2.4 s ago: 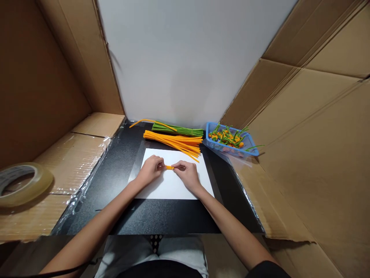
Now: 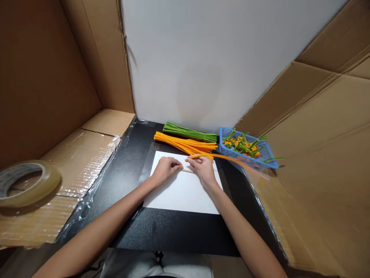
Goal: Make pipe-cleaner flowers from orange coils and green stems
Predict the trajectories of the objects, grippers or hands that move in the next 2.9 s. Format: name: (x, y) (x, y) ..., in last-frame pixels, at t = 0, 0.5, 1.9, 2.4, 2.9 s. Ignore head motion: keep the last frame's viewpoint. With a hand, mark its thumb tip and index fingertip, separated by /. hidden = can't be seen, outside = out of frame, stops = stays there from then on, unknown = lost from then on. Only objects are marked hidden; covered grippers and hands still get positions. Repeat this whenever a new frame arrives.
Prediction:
long orange pipe cleaner with a bent tip: (228, 158) (227, 160) (196, 139) (188, 132) (189, 126)
right hand: (186, 157)/(188, 157) (183, 162)/(183, 165) (181, 160)/(183, 154) (183, 161)/(180, 159) (182, 162)/(180, 160)

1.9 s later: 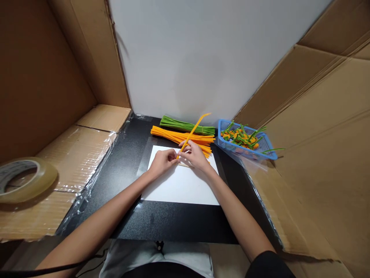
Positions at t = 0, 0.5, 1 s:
long orange pipe cleaner with a bent tip: (193, 131) (185, 124) (185, 119)

